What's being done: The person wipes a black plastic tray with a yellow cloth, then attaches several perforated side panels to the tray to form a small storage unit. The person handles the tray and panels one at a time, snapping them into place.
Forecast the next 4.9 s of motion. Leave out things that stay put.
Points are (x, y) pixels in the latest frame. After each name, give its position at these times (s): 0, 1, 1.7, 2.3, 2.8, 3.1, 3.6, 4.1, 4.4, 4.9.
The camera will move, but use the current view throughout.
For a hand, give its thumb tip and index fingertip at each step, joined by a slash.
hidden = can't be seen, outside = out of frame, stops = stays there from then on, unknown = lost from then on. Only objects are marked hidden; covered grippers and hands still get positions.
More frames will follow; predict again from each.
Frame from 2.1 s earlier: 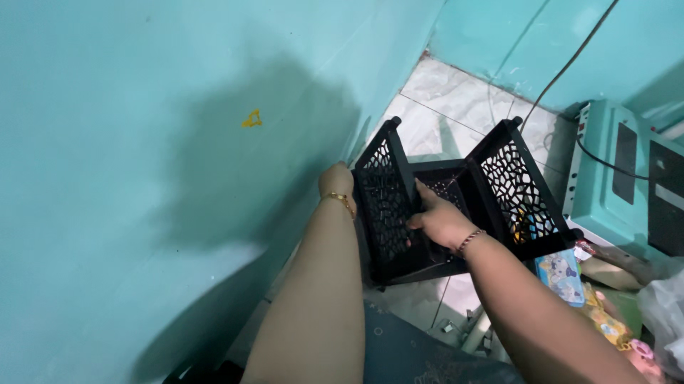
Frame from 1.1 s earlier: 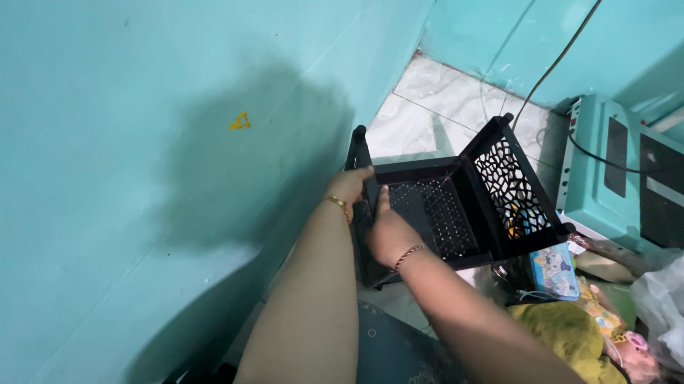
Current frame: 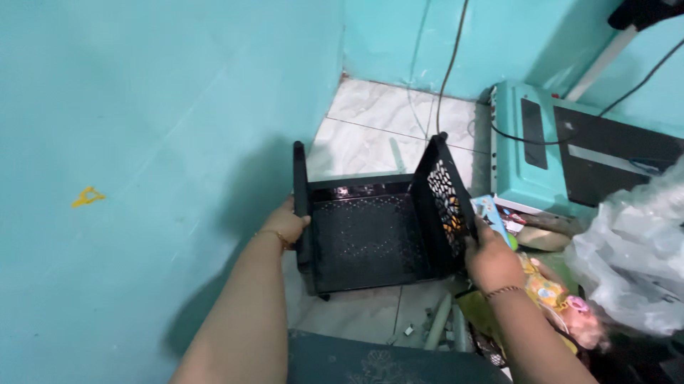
black perforated plastic tray: (366, 237) (379, 254) (370, 251) (370, 251) (370, 251) (367, 241) (372, 236) (374, 237) (369, 239) (357, 270)
black lattice side panel: (302, 211) (309, 216) (302, 228) (302, 228) (302, 228) (295, 221) (298, 210) (302, 210) (301, 210) (299, 249)
black lattice side panel: (447, 203) (454, 216) stops
black perforated plastic tray: hidden outside outside outside (391, 148) (348, 146) (329, 135) (374, 141) (371, 153) (343, 209)
left hand: (307, 220)/(295, 194) (365, 214)/(334, 187) (536, 332)/(510, 287) (485, 254)/(470, 242) (263, 196)/(265, 204) (281, 207)/(285, 218) (285, 210)/(290, 223) (290, 209)/(300, 222) (288, 206)/(299, 221) (284, 199)/(287, 216)
right hand: (468, 240)/(479, 217) (556, 348)/(606, 303) outside outside (464, 130)/(450, 94) (379, 115)/(368, 93) (369, 114)/(361, 85) (365, 140)/(355, 115) (363, 160)/(351, 135) (360, 250)/(344, 222)

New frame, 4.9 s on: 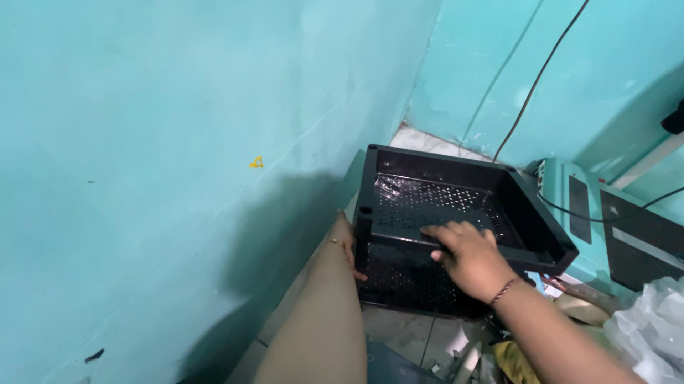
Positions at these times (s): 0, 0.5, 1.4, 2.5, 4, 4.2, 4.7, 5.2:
black perforated plastic tray: (408, 284) (406, 301) stops
black perforated plastic tray: (449, 211) (446, 223) (431, 228) (413, 230) (447, 245) (448, 244) (443, 240) (453, 242)
yellow cloth: (515, 363) (515, 363) (515, 363) (515, 363) (421, 195) (419, 205) (483, 221) (428, 211)
left hand: (366, 206)/(357, 223) (373, 206)/(358, 223) (362, 207)/(339, 214) (413, 256)/(411, 227) (376, 200)/(359, 190) (378, 198)/(361, 188) (380, 200)/(368, 193) (380, 199)/(366, 192)
right hand: (436, 256)/(426, 230) (433, 282)/(421, 257) (522, 278)/(519, 277) (485, 212)/(501, 196) (393, 196)/(402, 182) (393, 203)/(385, 190) (465, 216)/(469, 208) (393, 220)/(383, 212)

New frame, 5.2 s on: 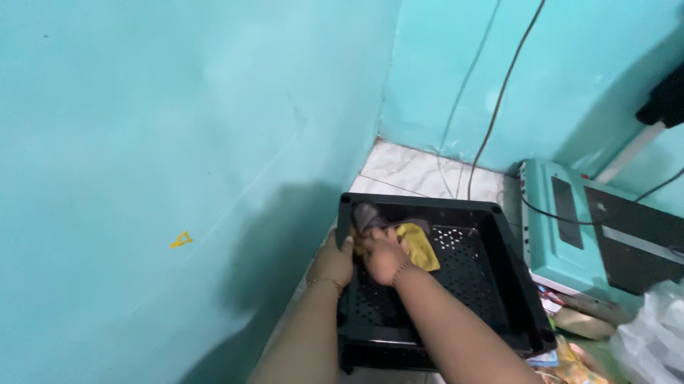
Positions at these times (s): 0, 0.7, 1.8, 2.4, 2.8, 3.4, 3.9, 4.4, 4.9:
black perforated plastic tray: (433, 275) (415, 294) stops
yellow cloth: (404, 240) (586, 372) outside outside outside outside outside outside outside
left hand: (348, 238)/(333, 230) outside outside (569, 347)/(556, 340) (571, 342)/(550, 348) outside outside outside (631, 372)/(605, 362)
right hand: (365, 259)/(354, 250) outside/(638, 376) outside outside outside outside/(670, 372) outside outside/(683, 366) outside/(587, 379)

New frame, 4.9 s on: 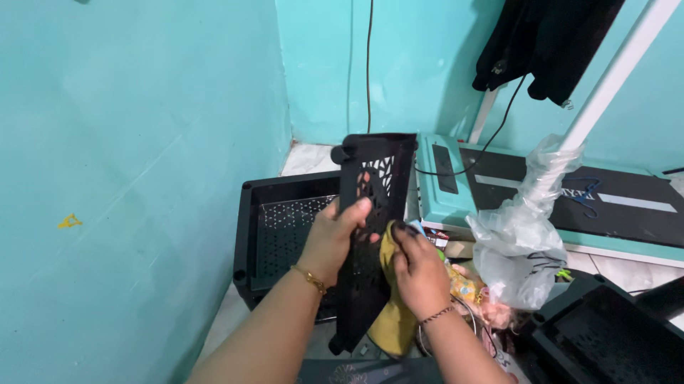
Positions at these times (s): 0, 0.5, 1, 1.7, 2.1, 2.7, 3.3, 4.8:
yellow cloth: (395, 293) (365, 332) (387, 281) (386, 285) (389, 299) (384, 302) (393, 291) (435, 308)
black lattice side panel: (372, 229) (344, 195) (337, 193) (355, 199) (351, 197) (352, 202) (336, 199) (364, 194)
left hand: (364, 201)/(367, 207) (326, 196)/(335, 183) (322, 191)/(329, 183) (343, 199)/(349, 180) (335, 198)/(342, 196) (335, 204)/(342, 197) (322, 186)/(333, 184) (286, 174)/(279, 172)
right hand: (398, 256)/(395, 235) (374, 302)/(365, 296) (396, 275)/(391, 260) (396, 269)/(394, 249) (399, 263)/(398, 245) (401, 267)/(401, 247) (402, 259)/(392, 239) (436, 216)/(427, 217)

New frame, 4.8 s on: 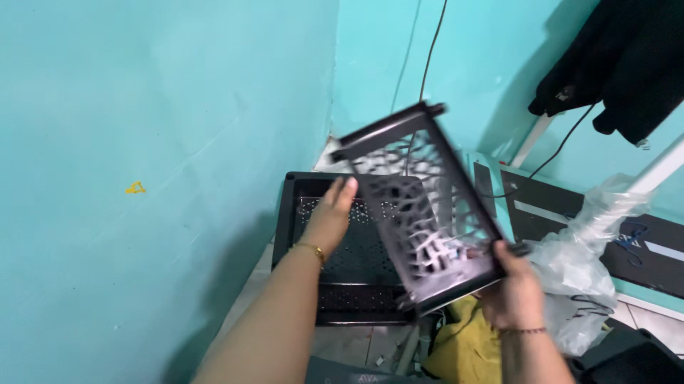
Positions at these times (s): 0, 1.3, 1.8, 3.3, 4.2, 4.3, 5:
black lattice side panel: (422, 208) (455, 188) (455, 189) (461, 197) (456, 184) stops
black lattice side panel: hidden hidden hidden hidden outside outside (542, 252)
left hand: (355, 176)/(341, 171) (291, 238)/(295, 237) (290, 238)/(294, 235) (308, 233)/(283, 229) (386, 230)/(366, 200) (383, 232)/(364, 202) (360, 171)/(447, 206)
right hand: (501, 245)/(489, 243) (498, 204)/(509, 201) (494, 217)/(508, 202) (490, 206)/(496, 191) outside outside (624, 337)/(627, 327)

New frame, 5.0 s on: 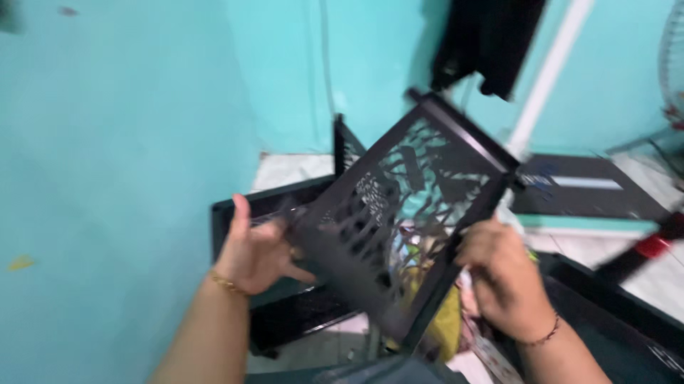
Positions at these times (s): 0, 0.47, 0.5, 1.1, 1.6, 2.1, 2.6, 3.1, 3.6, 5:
black perforated plastic tray: (280, 229) (280, 229) (280, 229) (280, 229) (290, 244) (301, 236) (299, 236) (296, 241) stops
black lattice side panel: (401, 219) (255, 206) (251, 203) (288, 177) (237, 201) (211, 216) (183, 216) (192, 219) (189, 213) (228, 228)
left hand: (230, 191)/(316, 201) (211, 212)/(228, 176) (212, 209)/(221, 174) (268, 223)/(278, 190) (202, 231)/(229, 241) (202, 225)/(228, 245) (191, 216)/(227, 237) (199, 211)/(188, 184) (192, 209)/(185, 190) (352, 264)/(357, 232)
right hand: (475, 269)/(467, 261) (341, 243)/(338, 216) (340, 240)/(340, 213) (363, 116)/(335, 137) (262, 223)/(264, 204) (222, 250)/(229, 235) (187, 276)/(191, 264) (187, 281)/(198, 273) (289, 298)/(294, 271) (512, 359)/(541, 344)

